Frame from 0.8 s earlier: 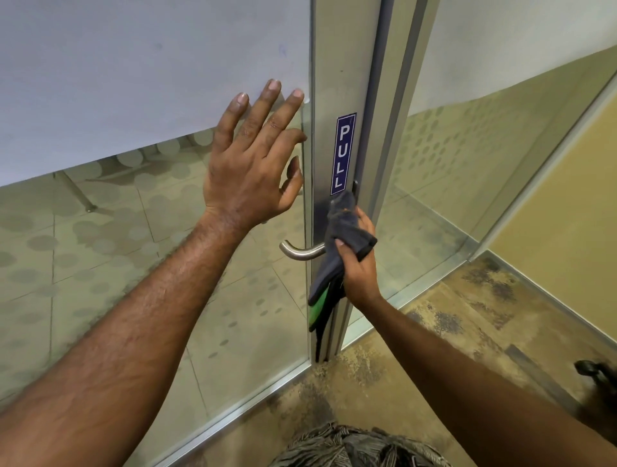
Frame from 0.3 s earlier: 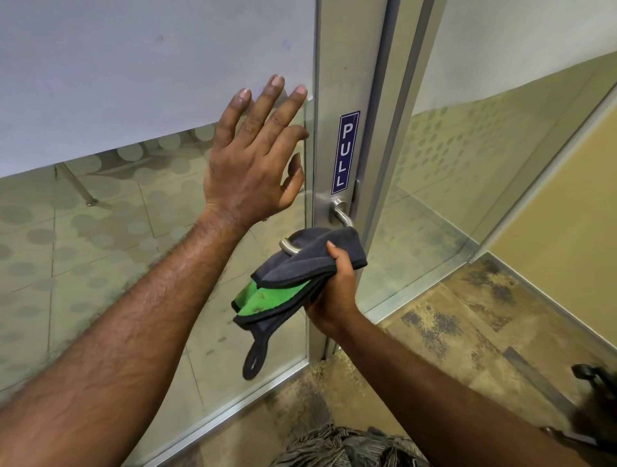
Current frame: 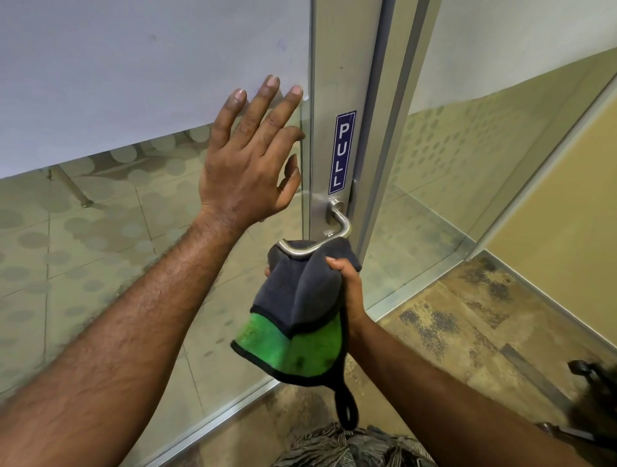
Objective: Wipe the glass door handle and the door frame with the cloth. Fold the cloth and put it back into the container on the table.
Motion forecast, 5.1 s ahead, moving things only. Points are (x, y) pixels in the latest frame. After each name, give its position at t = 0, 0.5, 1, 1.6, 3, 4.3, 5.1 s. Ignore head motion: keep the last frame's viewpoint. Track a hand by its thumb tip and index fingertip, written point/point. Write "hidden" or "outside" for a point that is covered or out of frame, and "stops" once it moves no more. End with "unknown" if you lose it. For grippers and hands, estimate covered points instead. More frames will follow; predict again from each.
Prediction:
gray and green cloth: (301, 308) (329, 265) (317, 258) (326, 247) (369, 325) (415, 356) (448, 364)
left hand: (291, 150)/(290, 129) (289, 151)/(288, 128) (292, 151)/(290, 131) (288, 151)/(289, 130) (352, 299)/(347, 285) (416, 316)/(423, 292) (412, 345)/(405, 334)
right hand: (328, 264)/(306, 265) (329, 244)/(327, 243) (271, 289)/(272, 238) (312, 273)/(312, 223) (351, 335)/(366, 276) (430, 349)/(424, 327) (489, 338)/(483, 322)

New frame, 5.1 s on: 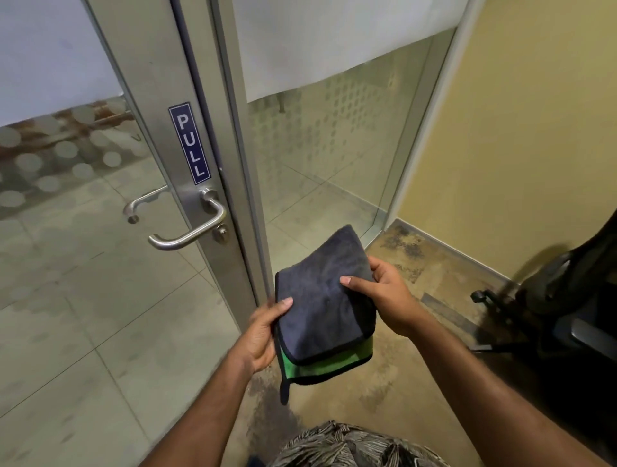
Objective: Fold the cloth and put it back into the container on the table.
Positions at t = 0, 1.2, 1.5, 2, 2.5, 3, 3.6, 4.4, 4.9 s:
gray and green cloth: (324, 308) (344, 304) (359, 305) (385, 311) (418, 318) (477, 355) (563, 461) outside outside
left hand: (295, 301)/(298, 297) (315, 301)/(305, 285) (337, 290)/(318, 276) (370, 300)/(362, 291) (400, 292)/(396, 288) (469, 322)/(464, 317) (562, 421)/(560, 410) outside outside
right hand: (341, 276)/(341, 265) (382, 296)/(385, 284) (404, 284)/(398, 278) (414, 306)/(421, 290) (451, 317)/(462, 307) (523, 369)/(540, 372) outside outside outside

